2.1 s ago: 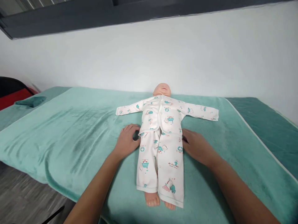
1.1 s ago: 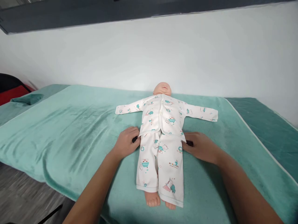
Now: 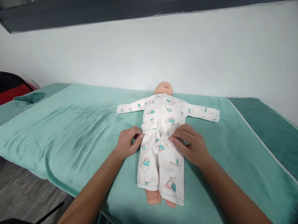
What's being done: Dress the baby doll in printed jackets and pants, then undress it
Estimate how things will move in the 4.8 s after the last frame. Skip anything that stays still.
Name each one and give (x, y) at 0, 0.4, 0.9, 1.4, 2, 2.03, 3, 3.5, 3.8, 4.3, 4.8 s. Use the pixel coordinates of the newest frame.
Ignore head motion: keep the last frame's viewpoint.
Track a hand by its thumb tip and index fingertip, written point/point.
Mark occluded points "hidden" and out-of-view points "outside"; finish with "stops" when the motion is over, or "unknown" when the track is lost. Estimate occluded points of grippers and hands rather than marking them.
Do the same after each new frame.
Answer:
left hand: (141, 135)/(140, 137) (139, 123)/(136, 130) (138, 123)/(136, 131) (137, 122)/(136, 129) (136, 122)/(135, 129) (136, 122)/(135, 129) (136, 121)/(135, 129) (136, 122)/(135, 129) (135, 121)/(135, 129) (144, 131)/(142, 131) (143, 132)/(146, 128)
right hand: (172, 136)/(172, 140) (156, 173)/(162, 172) (155, 185)/(155, 190) (152, 202)/(145, 200) (145, 186)/(142, 188) (144, 185)/(141, 189) (155, 201)/(151, 201) (180, 206)/(182, 215) (195, 156)/(193, 154) (176, 120)/(177, 110) (162, 129)/(157, 124)

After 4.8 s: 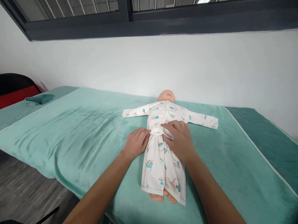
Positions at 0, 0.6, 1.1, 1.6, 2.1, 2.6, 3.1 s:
left hand: (147, 135)/(150, 132) (143, 135)/(146, 134) (145, 137)/(149, 137) (144, 138)/(150, 134) (142, 136)/(148, 134) (143, 135)/(148, 134) (140, 132)/(145, 132)
right hand: (165, 133)/(161, 128) (171, 134)/(165, 134) (173, 136)/(169, 134) (167, 138)/(164, 135) (173, 136)/(172, 142) (177, 129)/(175, 121) unknown

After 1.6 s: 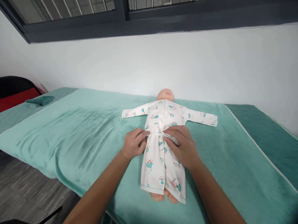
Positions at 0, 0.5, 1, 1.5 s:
left hand: (143, 137)/(150, 133) (141, 135)/(147, 133) (142, 134)/(147, 133) (140, 131)/(144, 131)
right hand: (166, 136)/(163, 134) (171, 134)/(171, 140) (176, 127)/(174, 119) unknown

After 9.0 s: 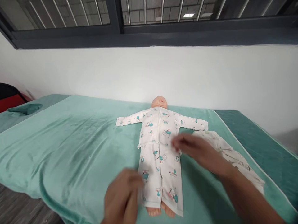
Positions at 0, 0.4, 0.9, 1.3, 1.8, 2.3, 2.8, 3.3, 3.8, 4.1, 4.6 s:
left hand: (138, 190)/(151, 188) (156, 108)/(161, 107) (156, 110)/(163, 107) (156, 110)/(163, 108) (156, 110)/(160, 110) (156, 111)/(163, 110) (157, 112)/(162, 113) (158, 117)/(159, 117) (157, 117)/(159, 116) (158, 115)/(159, 116) (158, 115)/(159, 116)
right hand: (177, 144)/(177, 149) (165, 108)/(163, 108) (165, 110)/(161, 106) (165, 109)/(162, 108) (165, 109)/(164, 108) (164, 109)/(164, 108) (163, 109)/(161, 108) (162, 108)/(160, 109) stops

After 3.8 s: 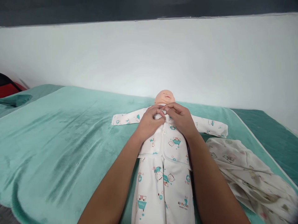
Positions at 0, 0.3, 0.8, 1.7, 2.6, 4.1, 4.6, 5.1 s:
left hand: (163, 119)/(165, 118) (164, 116)/(165, 117) (164, 116)/(165, 117) (165, 114)/(165, 117) (164, 134)/(163, 133) (162, 132)/(162, 133) (164, 132)/(165, 133) (163, 133)/(161, 134)
right hand: (165, 108)/(163, 111) (166, 108)/(164, 109) (167, 108)/(164, 110) (168, 108)/(165, 109) (168, 127)/(164, 125) (167, 129)/(163, 125) stops

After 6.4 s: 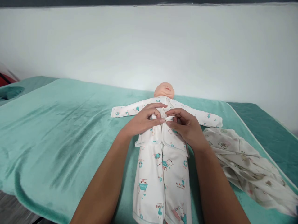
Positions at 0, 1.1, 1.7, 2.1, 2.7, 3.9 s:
left hand: (165, 120)/(159, 123) (128, 106)/(124, 107) (144, 104)/(149, 100) (133, 106)/(138, 103) (141, 110)/(139, 102) (141, 109)/(140, 102)
right hand: (166, 121)/(166, 115) (184, 116)/(179, 103) (182, 117)/(172, 104) (190, 119)/(184, 107) (189, 109)/(182, 107) (186, 115)/(182, 105)

